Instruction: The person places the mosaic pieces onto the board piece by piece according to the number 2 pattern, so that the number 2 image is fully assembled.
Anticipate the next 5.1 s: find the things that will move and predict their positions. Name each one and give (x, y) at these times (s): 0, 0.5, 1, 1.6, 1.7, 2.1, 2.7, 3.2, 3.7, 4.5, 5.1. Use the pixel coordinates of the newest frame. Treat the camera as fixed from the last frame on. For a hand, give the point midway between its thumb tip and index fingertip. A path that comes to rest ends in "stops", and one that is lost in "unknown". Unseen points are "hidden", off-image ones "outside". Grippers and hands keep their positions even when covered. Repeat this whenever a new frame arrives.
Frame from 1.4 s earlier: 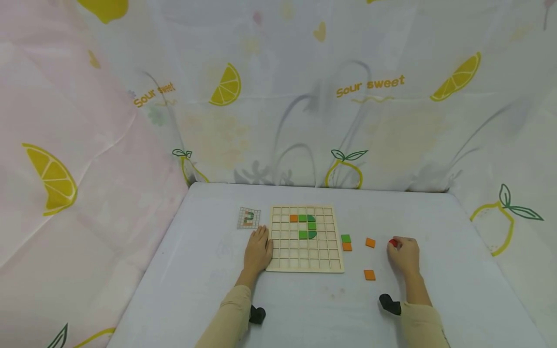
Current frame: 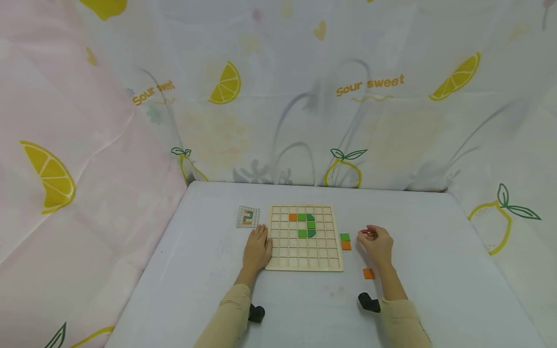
red quarter-circle tile: (366, 232) (310, 229) (291, 233) stops
right hand: (359, 232) (303, 229) (284, 234) (283, 234) (284, 233) (284, 237) (285, 237) (288, 236) (310, 235) (370, 238) (366, 242)

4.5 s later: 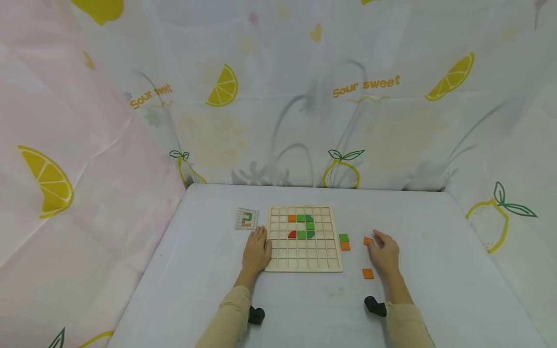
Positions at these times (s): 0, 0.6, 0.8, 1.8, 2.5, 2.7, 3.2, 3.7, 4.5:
green square tile: (344, 238) (344, 238) (344, 238) (343, 237) (346, 234) (346, 236) (337, 237) (294, 239) (290, 242)
right hand: (369, 238) (365, 242) (365, 241) (337, 240) (342, 235) (341, 236) (332, 237) (289, 240) (282, 244)

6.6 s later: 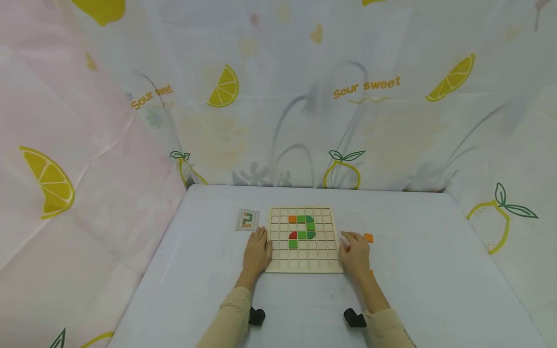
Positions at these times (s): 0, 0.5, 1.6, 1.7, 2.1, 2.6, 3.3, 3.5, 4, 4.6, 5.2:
orange square tile: (351, 250) (351, 250) (349, 247) (349, 248) (350, 249) (322, 241) (287, 248) (287, 248) (289, 249) (290, 253) (291, 253)
right hand: (337, 240) (350, 251) (345, 246) (344, 247) (346, 250) (317, 244) (283, 249) (281, 249) (284, 252) stops

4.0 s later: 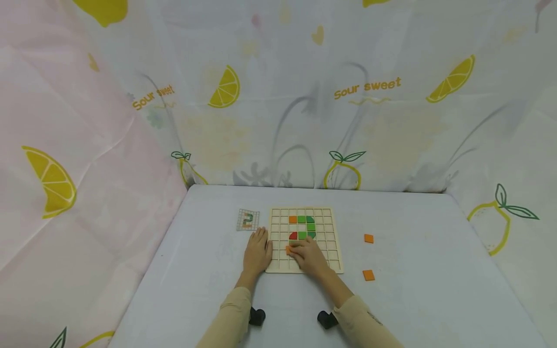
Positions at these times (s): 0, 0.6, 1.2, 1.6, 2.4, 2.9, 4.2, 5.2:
orange square tile: (368, 276) (368, 276) (368, 276) (368, 276) (368, 276) hidden (355, 266) (303, 253)
right hand: (284, 252) (285, 257) (283, 255) (284, 256) (287, 254) (343, 256) (350, 268) (297, 255)

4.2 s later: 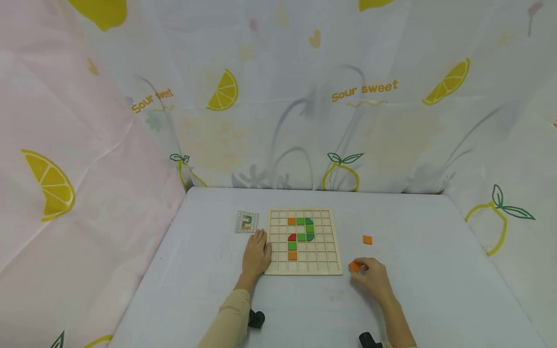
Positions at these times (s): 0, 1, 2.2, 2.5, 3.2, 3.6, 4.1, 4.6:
orange square tile: (354, 267) (301, 254) stops
right hand: (349, 269) (296, 257) (289, 257) (290, 259) (292, 259) (292, 259) (293, 258) (327, 242)

